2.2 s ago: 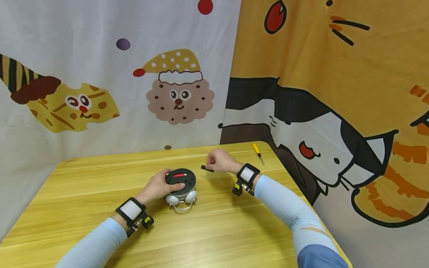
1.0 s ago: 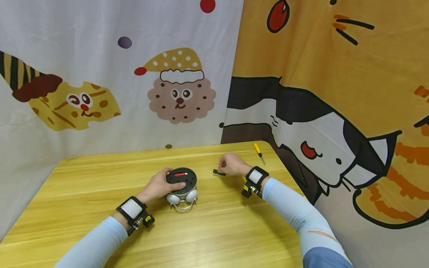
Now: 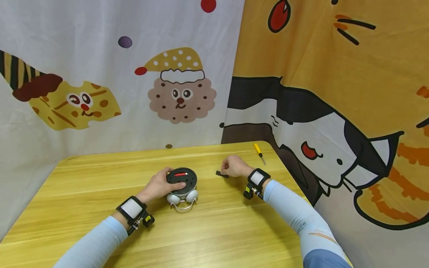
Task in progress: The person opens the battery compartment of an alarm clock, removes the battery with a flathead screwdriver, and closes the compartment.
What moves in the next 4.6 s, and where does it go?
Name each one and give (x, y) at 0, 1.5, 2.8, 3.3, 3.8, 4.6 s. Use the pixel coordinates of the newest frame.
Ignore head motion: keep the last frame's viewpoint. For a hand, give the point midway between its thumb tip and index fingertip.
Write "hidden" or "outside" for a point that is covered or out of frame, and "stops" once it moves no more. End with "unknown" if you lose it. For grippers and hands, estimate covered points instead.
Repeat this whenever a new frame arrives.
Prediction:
right hand: (224, 173) (224, 173) (227, 165) (230, 162) (233, 160) (240, 156)

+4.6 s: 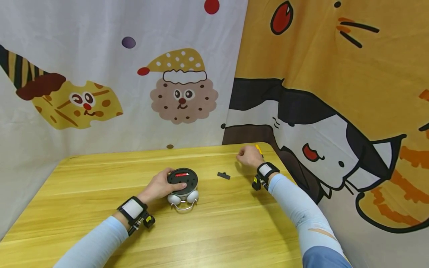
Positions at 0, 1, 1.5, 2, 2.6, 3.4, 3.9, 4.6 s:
yellow-handled flathead screwdriver: (259, 151) (259, 151) (259, 151) (258, 148) (258, 150) (258, 149) (258, 147) (252, 146)
right hand: (240, 157) (257, 150) (260, 152) (261, 153) (262, 154) (261, 153) (258, 151) (252, 150)

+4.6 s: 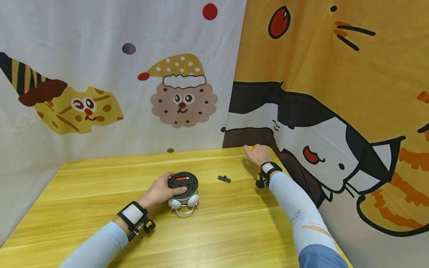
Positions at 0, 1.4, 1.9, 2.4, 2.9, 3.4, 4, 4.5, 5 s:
yellow-handled flathead screwdriver: (251, 149) (244, 147) (240, 147) (236, 147) (231, 147) (226, 150) (221, 155) (218, 156) (214, 157)
right hand: (252, 152) (242, 149) (237, 148) (233, 147) (226, 147) (221, 147) (217, 145) (215, 146) (210, 146)

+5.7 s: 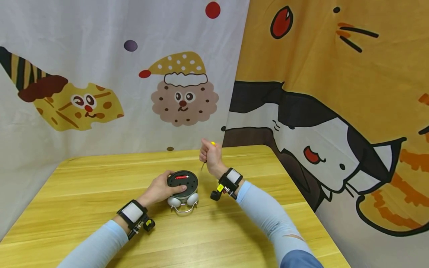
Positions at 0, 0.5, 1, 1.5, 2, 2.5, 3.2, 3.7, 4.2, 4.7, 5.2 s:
yellow-handled flathead screwdriver: (207, 157) (200, 160) (196, 162) (195, 162) (192, 164) (196, 162) (198, 162) (188, 162) (196, 164) (192, 165) (200, 163)
right hand: (207, 146) (200, 151) (193, 155) (192, 155) (188, 157) (194, 153) (199, 152) (188, 152) (194, 154) (189, 158) (201, 153)

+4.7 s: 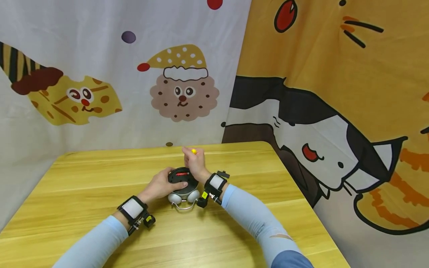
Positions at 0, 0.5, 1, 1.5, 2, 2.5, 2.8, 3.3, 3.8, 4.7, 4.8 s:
yellow-handled flathead screwdriver: (192, 162) (199, 160) (200, 159) (200, 158) (201, 159) (205, 156) (208, 155) (215, 153) (222, 154) (239, 155) (239, 155)
right hand: (189, 154) (201, 149) unknown

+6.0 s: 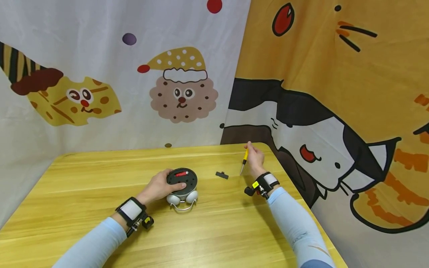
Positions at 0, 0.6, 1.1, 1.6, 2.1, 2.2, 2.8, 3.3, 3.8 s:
yellow-handled flathead screwdriver: (245, 160) (246, 164) (248, 168) (246, 170) (246, 170) (246, 170) (244, 169) stops
right hand: (250, 145) (254, 150) (256, 155) (256, 158) (254, 160) (254, 160) (253, 160) (251, 156) (235, 153)

